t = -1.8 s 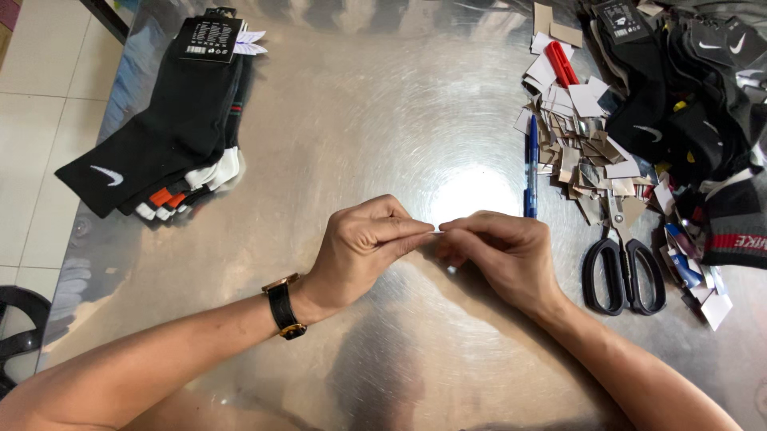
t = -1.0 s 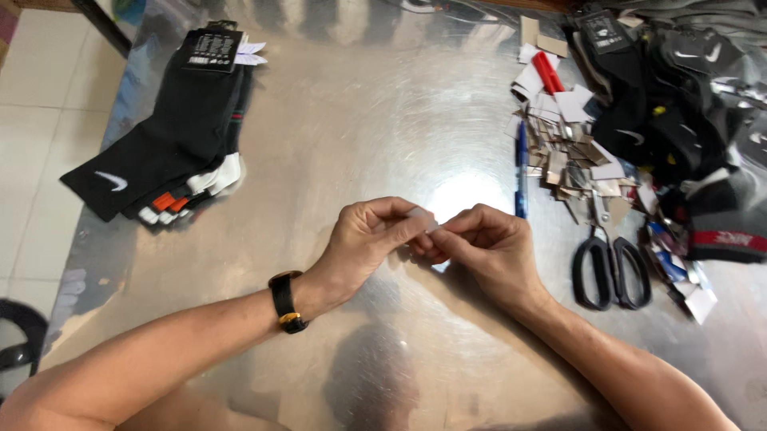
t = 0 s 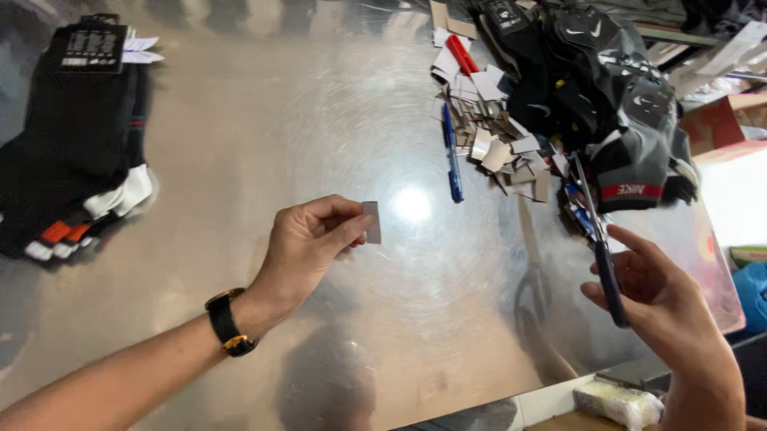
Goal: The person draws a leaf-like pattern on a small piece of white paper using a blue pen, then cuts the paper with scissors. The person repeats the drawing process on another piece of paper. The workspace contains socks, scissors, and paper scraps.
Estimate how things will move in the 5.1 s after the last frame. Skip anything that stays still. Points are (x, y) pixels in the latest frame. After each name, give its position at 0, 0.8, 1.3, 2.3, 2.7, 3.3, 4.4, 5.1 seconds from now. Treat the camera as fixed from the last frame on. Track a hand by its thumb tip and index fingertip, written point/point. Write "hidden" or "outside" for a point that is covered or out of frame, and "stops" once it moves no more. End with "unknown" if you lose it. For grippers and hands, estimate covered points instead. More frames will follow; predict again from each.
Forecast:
small white paper piece: (370, 223) (369, 124) (374, 127) (376, 130) (376, 133) stops
black-handled scissors: (602, 245) (398, 236) (393, 231) (391, 231) (394, 231) (396, 226) (396, 230) (413, 213)
left hand: (366, 222)/(373, 221) (359, 127)/(365, 112) (368, 133)/(372, 117) (370, 138)/(373, 120) (372, 141)/(372, 125) (369, 140)/(372, 124) (371, 145)/(373, 128) (371, 141)/(381, 129)
right hand: (591, 291)/(607, 235) (405, 267)/(363, 198) (404, 270)/(368, 211) (401, 269)/(371, 214) (401, 269)/(377, 222) (394, 259)/(380, 225) (388, 255)/(379, 230) (426, 232)/(376, 190)

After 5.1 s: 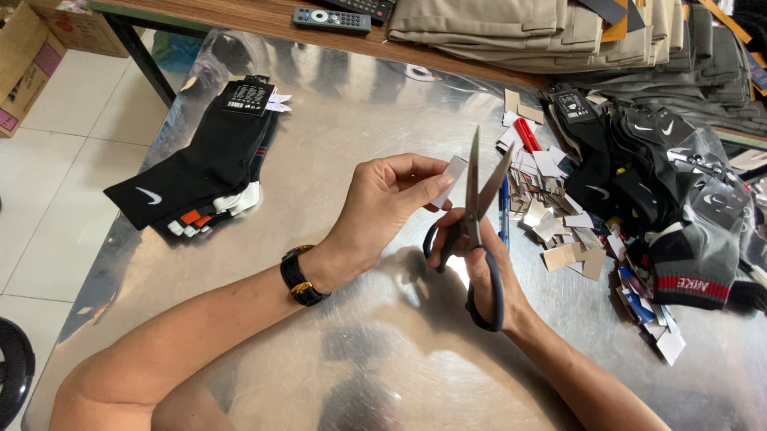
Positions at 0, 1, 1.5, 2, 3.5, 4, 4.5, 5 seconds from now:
small white paper piece: (449, 181) (456, 195) (455, 194) (453, 194) (434, 198) (444, 204) (454, 210) (429, 161)
black-handled scissors: (472, 235) (459, 238) (462, 236) (465, 235) (465, 243) (496, 217) (487, 218) (478, 259)
left hand: (444, 182)/(453, 174) (449, 194)/(454, 190) (449, 195)/(453, 191) (449, 193)/(454, 187) (437, 197)/(441, 190) (455, 232)/(463, 224) (446, 216)/(453, 195) (428, 165)/(433, 151)
right hand: (479, 255)/(440, 223) (454, 259)/(431, 233) (460, 259)/(436, 239) (459, 257)/(443, 243) (453, 262)/(449, 257) (482, 217)/(467, 207) (480, 216)/(459, 217) (475, 237)/(456, 276)

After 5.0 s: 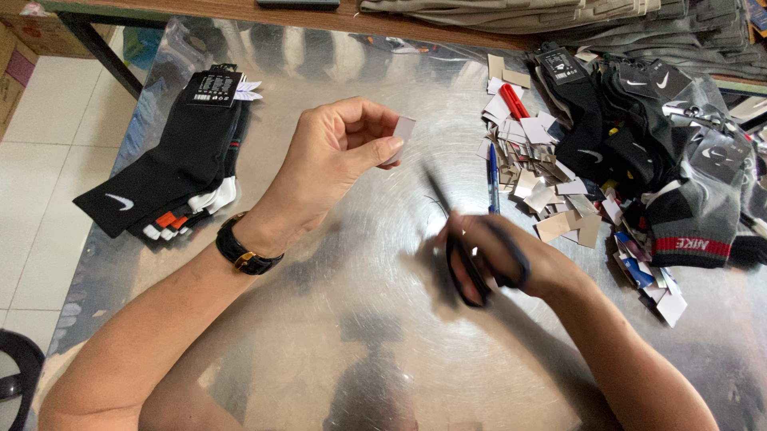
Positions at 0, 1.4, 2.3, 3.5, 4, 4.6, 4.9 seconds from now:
small white paper piece: (399, 138) (424, 158) (424, 158) (425, 157) (423, 157) (422, 160) (422, 164)
black-handled scissors: (463, 237) (432, 216) (430, 219) (432, 219) (432, 218) (457, 211) (460, 212)
left hand: (398, 142)/(403, 126) (419, 163)/(422, 147) (419, 165)/(424, 150) (420, 162)/(425, 149) (418, 164)/(423, 148) (422, 166)/(433, 148) (425, 169)/(434, 153)
right hand: (456, 215)/(443, 255) (422, 244)/(409, 214) (424, 253)/(408, 215) (422, 250)/(409, 224) (419, 248)/(409, 229) (467, 241)/(427, 216) (470, 242)/(428, 221)

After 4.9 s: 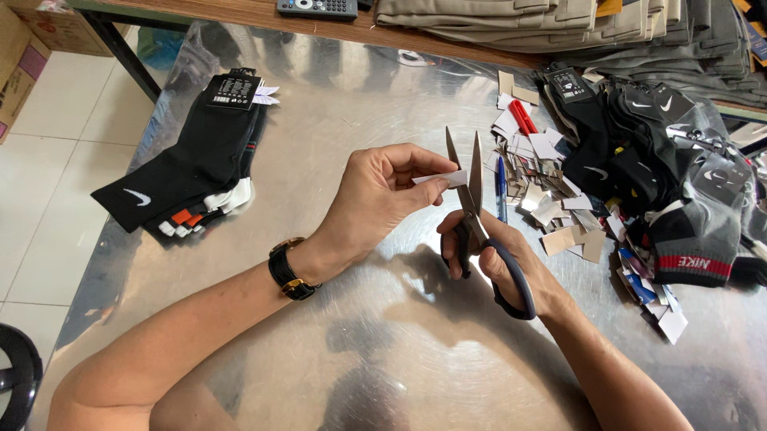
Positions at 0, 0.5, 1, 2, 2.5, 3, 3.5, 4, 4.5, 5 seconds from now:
small white paper piece: (441, 180) (440, 182) (444, 177) (440, 172) (439, 174) (438, 175) (439, 178) (435, 180) (429, 242) (385, 237)
black-handled scissors: (476, 227) (475, 229) (477, 225) (463, 232) (467, 235) (473, 236) (480, 234) (481, 235) (528, 318) (494, 300)
left hand: (444, 185)/(452, 170) (443, 188)/(453, 173) (446, 192)/(450, 181) (436, 179)/(436, 181) (436, 181)/(437, 182) (436, 181)/(437, 181) (437, 184)/(440, 185) (439, 188)/(439, 189) (436, 251)/(440, 232) (373, 233)/(380, 231)
right hand: (489, 257)/(442, 234) (489, 259)/(447, 245) (494, 255)/(451, 243) (472, 263)/(433, 242) (478, 263)/(438, 249) (486, 263)/(452, 254) (492, 266)/(466, 255) (490, 268)/(472, 257) (516, 327)/(529, 307) (487, 326)/(472, 292)

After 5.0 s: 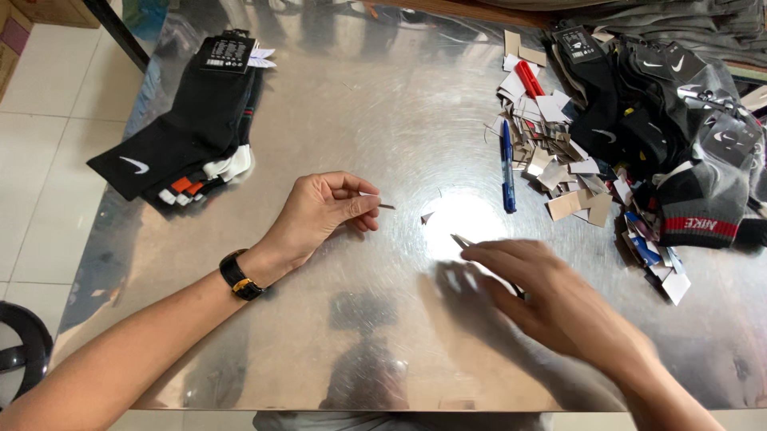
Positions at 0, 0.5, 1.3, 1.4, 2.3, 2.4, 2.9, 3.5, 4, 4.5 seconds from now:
small white paper piece: (382, 206) (379, 207) (396, 234) (395, 238) (403, 238) stops
black-handled scissors: (494, 267) (521, 284) (583, 238) stops
blue pen: (507, 165) (507, 165) (507, 165) (507, 165) (471, 186) (471, 199) (508, 174) (482, 223) (476, 223) (476, 223)
left hand: (369, 200)/(376, 198) (361, 202)/(370, 206) (380, 248)/(389, 221) (378, 252)/(388, 233) (385, 290)/(401, 242) (384, 288)/(398, 242) (383, 285)/(395, 243) (378, 289)/(399, 240) stops
right hand: (485, 291)/(471, 257) (453, 288)/(460, 269) (409, 235)/(403, 227) (416, 232)/(410, 228) (484, 186)/(465, 181) (483, 203)/(465, 193) (504, 170)/(480, 173) (452, 228)/(453, 224) (431, 224)/(443, 221) (428, 224)/(442, 220)

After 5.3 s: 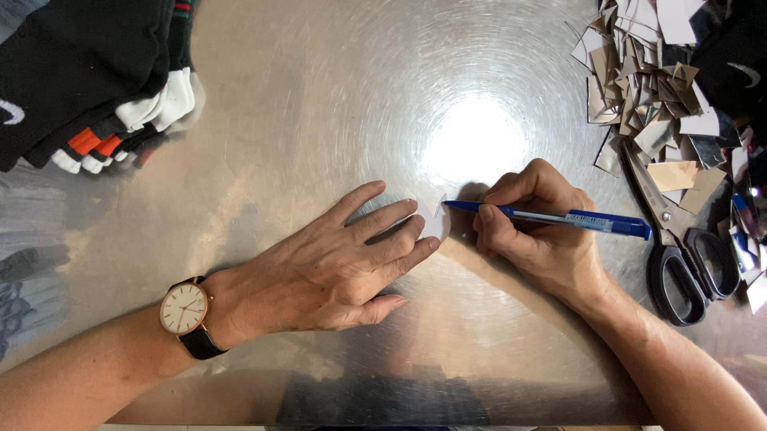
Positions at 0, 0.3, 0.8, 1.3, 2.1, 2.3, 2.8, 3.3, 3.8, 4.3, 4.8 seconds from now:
blue pen: (546, 218) (547, 215) (548, 211) (552, 209) (553, 214) (554, 218) (554, 223) (555, 232) (548, 242) (541, 228) (541, 232)
right hand: (482, 208)/(498, 206) (485, 206)/(500, 204) (489, 203)/(502, 203) (492, 202)/(503, 201) (487, 207)/(504, 209) (488, 211)/(506, 213) (489, 220)/(506, 220) (484, 229)/(502, 230) (476, 243)/(496, 244) (478, 225)/(494, 222) (473, 230)/(493, 226)

